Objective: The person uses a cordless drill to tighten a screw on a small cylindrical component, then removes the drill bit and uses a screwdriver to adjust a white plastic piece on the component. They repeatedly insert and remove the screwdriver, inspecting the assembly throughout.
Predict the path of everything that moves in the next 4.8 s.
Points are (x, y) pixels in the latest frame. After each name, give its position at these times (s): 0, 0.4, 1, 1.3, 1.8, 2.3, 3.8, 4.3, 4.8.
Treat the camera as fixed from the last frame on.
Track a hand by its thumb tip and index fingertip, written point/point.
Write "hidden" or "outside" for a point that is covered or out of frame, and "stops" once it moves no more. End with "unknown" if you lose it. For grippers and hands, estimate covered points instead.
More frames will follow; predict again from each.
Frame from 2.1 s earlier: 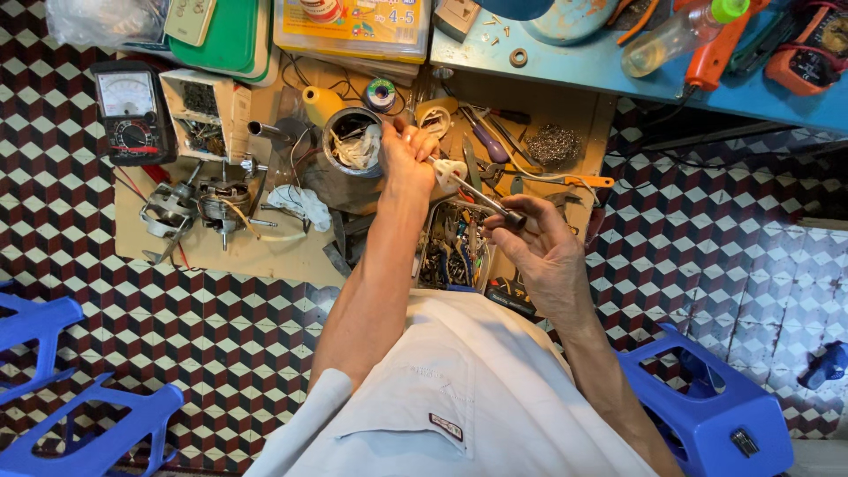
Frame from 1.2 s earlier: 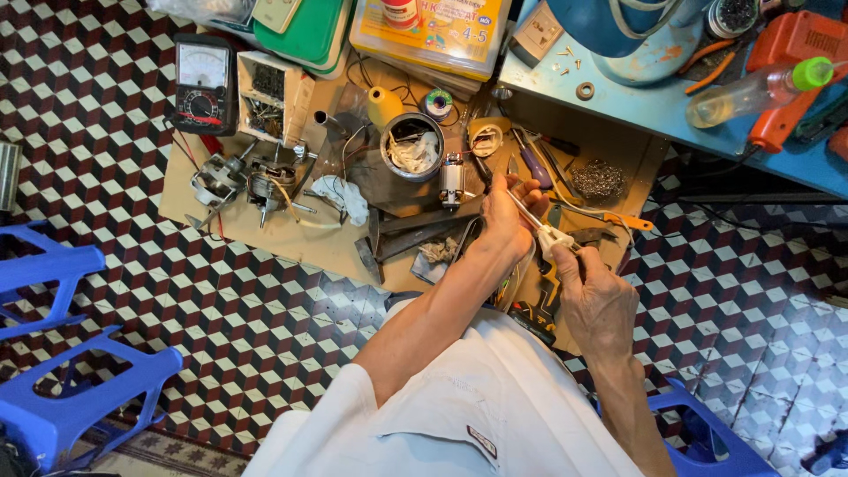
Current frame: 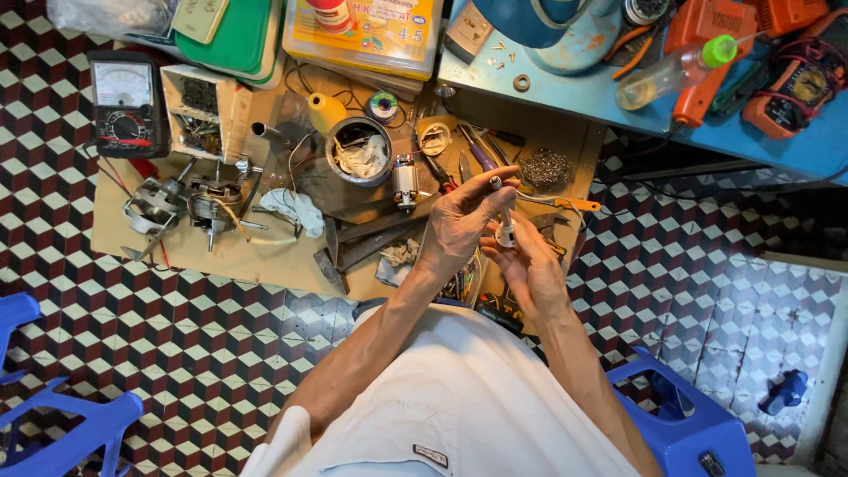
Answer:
metal shaft with white plastic end piece: (504, 219) (507, 220) (509, 222) (514, 225) (501, 227) (504, 227) (482, 207) (476, 203) (480, 201)
left hand: (506, 195)/(513, 168) (521, 209)/(526, 181) (524, 212)/(529, 186) (529, 215)/(534, 188) (519, 209)/(512, 182) (521, 219)/(509, 205) (428, 181)/(429, 178) (468, 194)/(470, 186) (477, 194)/(480, 188)
right hand: (524, 226)/(503, 209) (523, 225)/(504, 209) (522, 229)/(505, 210) (527, 236)/(512, 217) (513, 240)/(493, 229) (509, 234)/(496, 228) (521, 226)/(529, 213) (512, 227)/(522, 200) (516, 226)/(518, 203)

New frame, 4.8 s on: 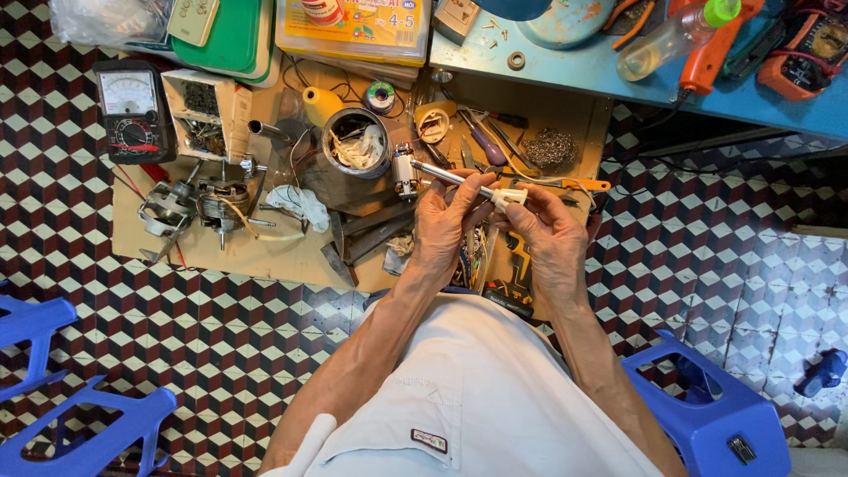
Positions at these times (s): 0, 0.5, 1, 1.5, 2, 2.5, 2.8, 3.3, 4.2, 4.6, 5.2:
metal shaft with white plastic end piece: (477, 187) (480, 187) (478, 188) (492, 193) (493, 193) (499, 196) (494, 191) (474, 201) (471, 156) (347, 156) (364, 186)
claw hammer with wooden handle: (571, 250) (571, 250) (571, 250) (571, 250) (571, 250) (571, 250) (571, 250) (571, 250) (571, 250) (552, 241) (568, 237)
left hand: (473, 180)/(477, 174) (476, 180)/(482, 177) (475, 183)/(479, 177) (498, 193)/(500, 184) (499, 193)/(499, 183) (508, 196)/(508, 182) (484, 179)/(491, 171) (450, 176)/(468, 179) (483, 156)/(492, 146) (378, 142)/(384, 169) (395, 170)/(389, 177)
right hand: (514, 210)/(517, 187) (516, 208)/(517, 188) (514, 210)/(515, 189) (516, 204)/(498, 186) (515, 205)/(498, 186) (515, 206)/(495, 187) (510, 209)/(502, 185) (487, 216)/(484, 192) (609, 150)/(586, 147) (563, 258)/(579, 247) (567, 266)/(588, 261)

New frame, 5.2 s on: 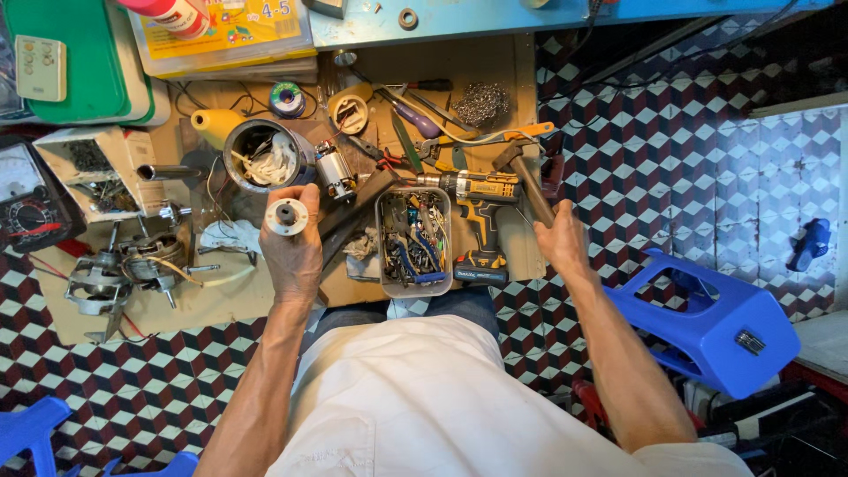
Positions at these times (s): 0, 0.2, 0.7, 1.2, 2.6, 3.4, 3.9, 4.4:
metal shaft with white plastic end piece: (288, 217) (312, 212) (385, 182) (383, 189) (368, 170) (397, 162) (389, 163) (390, 171)
claw hammer with wooden handle: (531, 189) (546, 194) (525, 240) (466, 218) (469, 183) (501, 187) (532, 188) (503, 201)
left hand: (315, 191)/(313, 198) (343, 188)/(327, 198) (408, 162)/(386, 172) (404, 163)/(386, 172) (318, 134)/(345, 135) (384, 165)/(390, 179) (374, 160)/(382, 138) (379, 168)/(385, 144)
right hand: (536, 222)/(557, 210) (540, 226)/(559, 216) (500, 279)/(513, 258) (459, 246)/(469, 231) (433, 204)/(436, 191) (461, 217)/(464, 207) (484, 222)/(491, 197) (487, 210)/(493, 197)

